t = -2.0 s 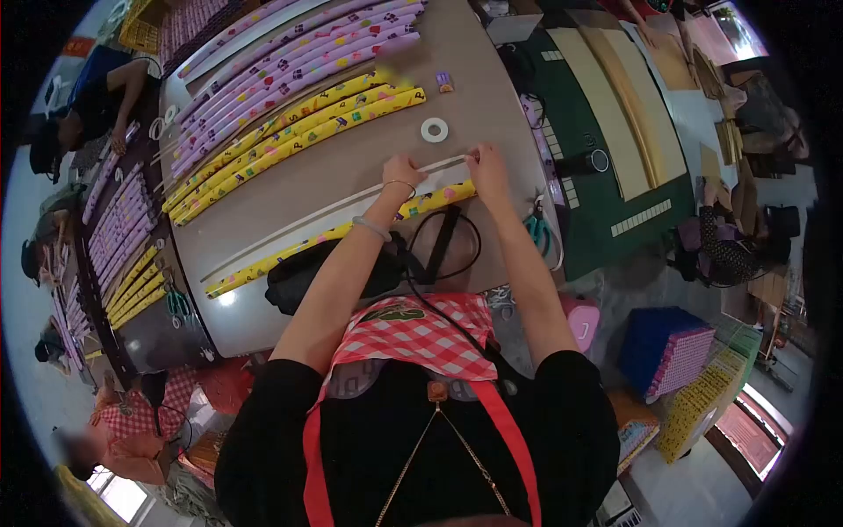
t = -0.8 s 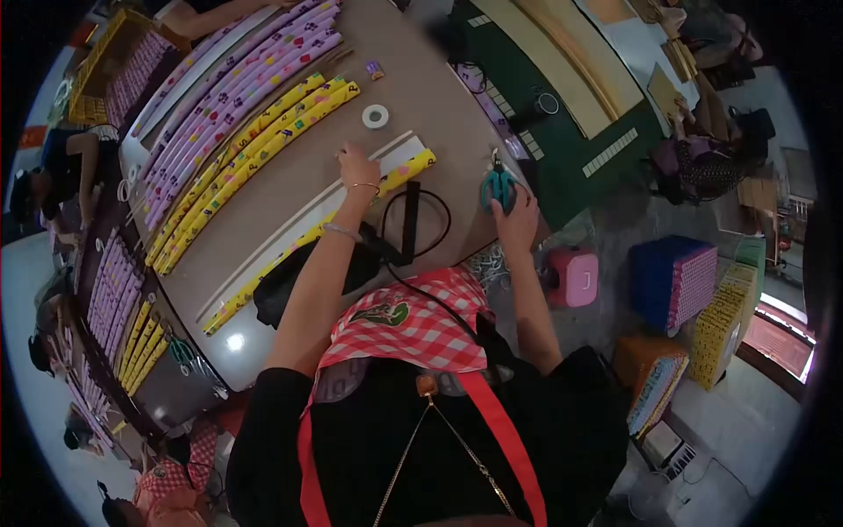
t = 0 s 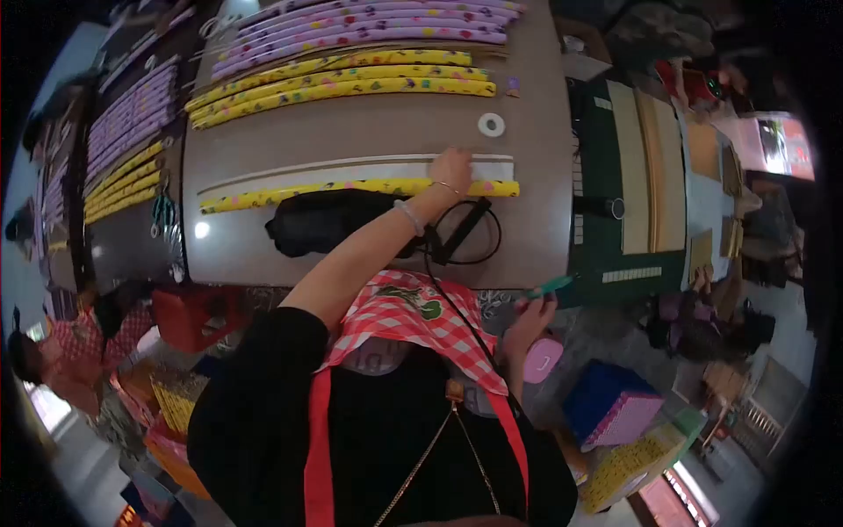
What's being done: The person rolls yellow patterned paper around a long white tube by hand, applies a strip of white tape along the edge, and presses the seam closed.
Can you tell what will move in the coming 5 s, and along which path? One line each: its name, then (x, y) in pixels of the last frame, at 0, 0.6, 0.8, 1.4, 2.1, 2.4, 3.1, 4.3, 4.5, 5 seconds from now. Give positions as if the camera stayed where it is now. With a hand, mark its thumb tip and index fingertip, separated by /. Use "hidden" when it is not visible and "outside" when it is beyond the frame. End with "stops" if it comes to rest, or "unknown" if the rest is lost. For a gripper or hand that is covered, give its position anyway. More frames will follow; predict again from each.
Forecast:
yellow patterned paper roll: (362, 188) (374, 187) (391, 187) (344, 193) (326, 188) (317, 196) (341, 180) (351, 182) (354, 180) (360, 184)
teal-handled scissors: (548, 287) (537, 144) stops
left hand: (466, 168)/(466, 163) (462, 165)/(463, 161) (468, 165)/(467, 160) (370, 130)/(379, 121) (264, 212)/(268, 197) (273, 215)/(266, 205) (268, 189)/(269, 183) (267, 191)/(268, 182) (271, 194)/(271, 175) (275, 198)/(275, 188)
right hand: (540, 294)/(541, 285) (542, 167)/(552, 157) (544, 224)/(547, 216) (485, 201)/(486, 190) (451, 185)/(452, 177) (441, 200)/(441, 182) (447, 184)/(447, 167) (441, 189)/(445, 172) (440, 188)/(444, 170) (433, 191)/(441, 169)

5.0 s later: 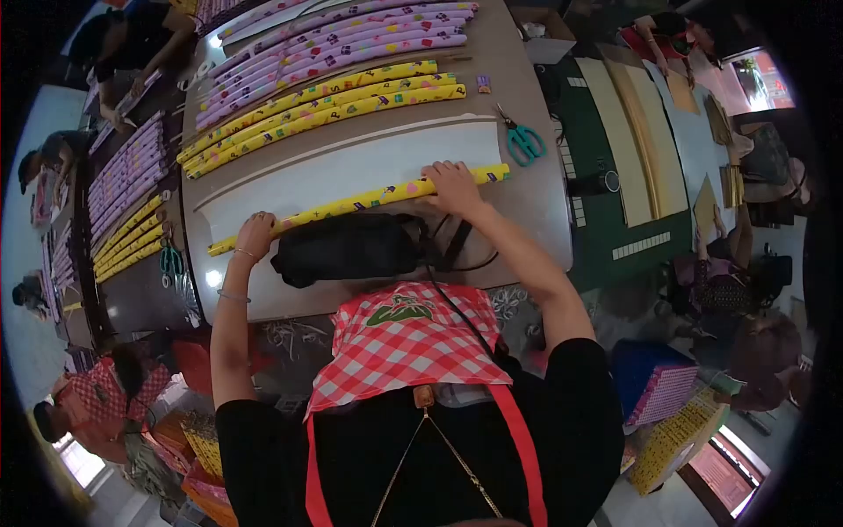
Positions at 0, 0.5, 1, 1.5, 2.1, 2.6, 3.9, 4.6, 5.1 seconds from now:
yellow patterned paper roll: (353, 204) (348, 202) (312, 208) (325, 203) (342, 200) (340, 203) (361, 206) (367, 205) (370, 206)
right hand: (424, 199)/(427, 176) (423, 190)/(426, 172) (421, 192)/(428, 175) (435, 187)/(432, 171) (434, 183)/(432, 169) (430, 187)/(427, 172) (429, 198)/(426, 185) stops

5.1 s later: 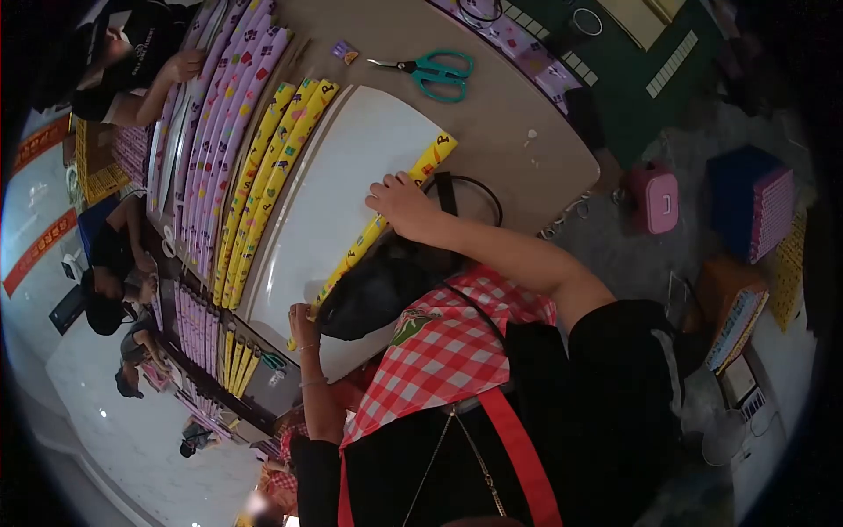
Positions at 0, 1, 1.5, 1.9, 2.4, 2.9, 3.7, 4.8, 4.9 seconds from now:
yellow patterned paper roll: (358, 248) (344, 268) (338, 281) (345, 273) (354, 262) (357, 257) (359, 257) (340, 282) (340, 279)
right hand: (389, 218)/(375, 204) (394, 230)/(382, 214) (394, 228)/(383, 215) (396, 228)/(380, 212) (391, 233)/(384, 217) (378, 233)/(380, 208) (392, 236)/(384, 216) (400, 232)/(387, 221) (401, 228)/(386, 217)

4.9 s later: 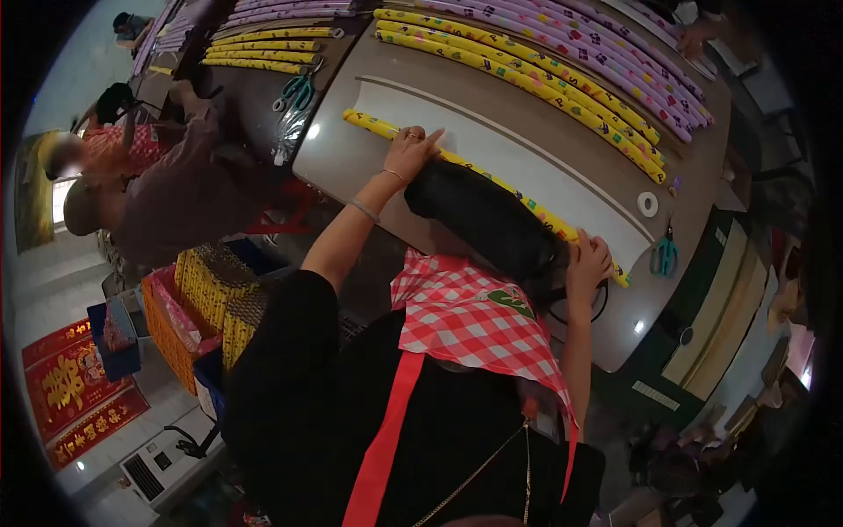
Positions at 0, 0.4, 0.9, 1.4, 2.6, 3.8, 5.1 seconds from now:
yellow patterned paper roll: (501, 184) (497, 178) (494, 174) (504, 180) (502, 175) (522, 184) (577, 223)
left hand: (434, 152)/(440, 132) (441, 147)/(434, 133) (446, 141)/(433, 139) (438, 142)/(431, 139) (435, 146)/(435, 133) (429, 141)/(439, 122) (590, 207)/(606, 215)
right hand: (573, 246)/(582, 233) (575, 246)/(587, 233) (578, 241)/(588, 229) (580, 242)/(588, 229) (582, 240)/(590, 226) (586, 238)/(595, 226) (590, 245)/(593, 236)

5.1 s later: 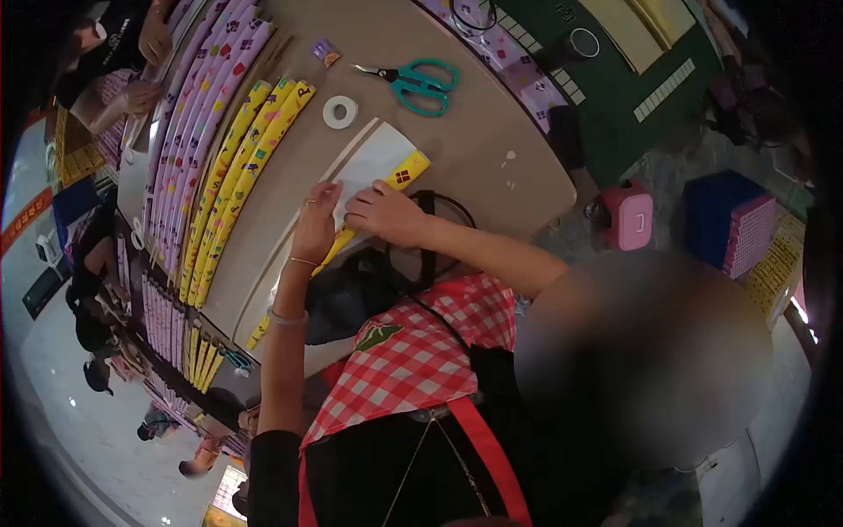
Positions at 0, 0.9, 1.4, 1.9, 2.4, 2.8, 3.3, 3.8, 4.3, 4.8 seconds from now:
yellow patterned paper roll: (329, 250) (292, 279) (264, 298) (287, 266) (290, 286) (286, 286) (288, 273) (291, 261) (296, 251) (305, 240)
left hand: (325, 211)/(340, 185) (326, 222)/(323, 205) (392, 435)/(397, 445) (341, 410)/(336, 414) (270, 310)/(260, 305) (270, 320)/(260, 315) (264, 316)/(254, 307) (255, 312)/(252, 308) (254, 311)/(248, 303) (261, 314)/(249, 308)
right hand: (365, 224)/(355, 220) (358, 221)/(339, 210) (351, 224)/(340, 200) (348, 230)/(338, 207) (362, 222)/(339, 213) (358, 217)/(337, 209) (361, 207)/(334, 200) (352, 207)/(336, 193) (345, 201)/(333, 187) (341, 196)/(332, 179)

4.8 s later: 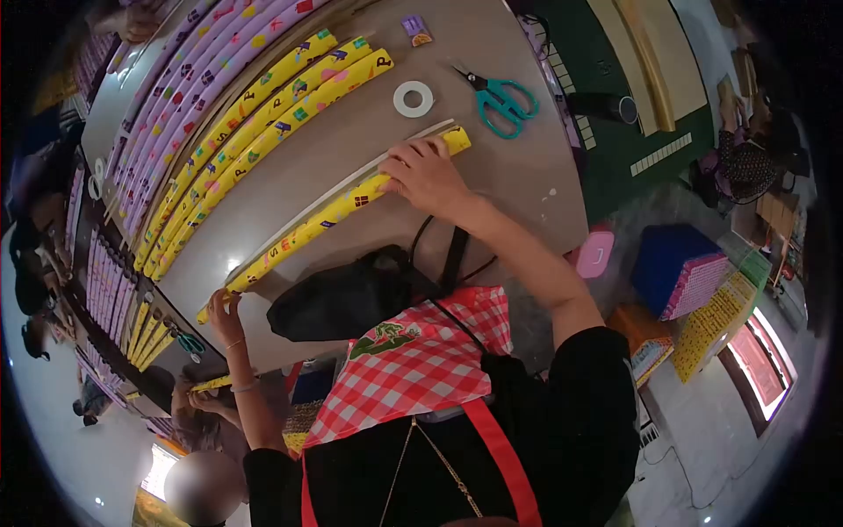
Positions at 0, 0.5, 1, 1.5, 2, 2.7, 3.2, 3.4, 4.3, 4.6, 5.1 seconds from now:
yellow patterned paper roll: (316, 224) (319, 216) (311, 218) (290, 223) (270, 225) (289, 236) (296, 225) (294, 230) (294, 226) (282, 240) (279, 236)
left hand: (235, 299)/(223, 290) (228, 295)/(222, 284) (226, 292)/(220, 278) (220, 287)/(215, 280) (210, 267)/(202, 262) (233, 270)/(224, 262) (234, 270)/(227, 263) (231, 270)/(226, 263) (228, 266)/(229, 261) (232, 276)/(227, 273) (273, 241)/(259, 220)
right hand: (388, 188)/(386, 168) (391, 188)/(384, 163) (386, 184)/(379, 163) (377, 172)/(369, 154) (377, 167)/(362, 147) (403, 188)/(387, 168) (295, 255)/(272, 227) (383, 224)/(365, 189) (286, 253)/(255, 236) (294, 240)/(257, 236) (285, 244)/(254, 227)

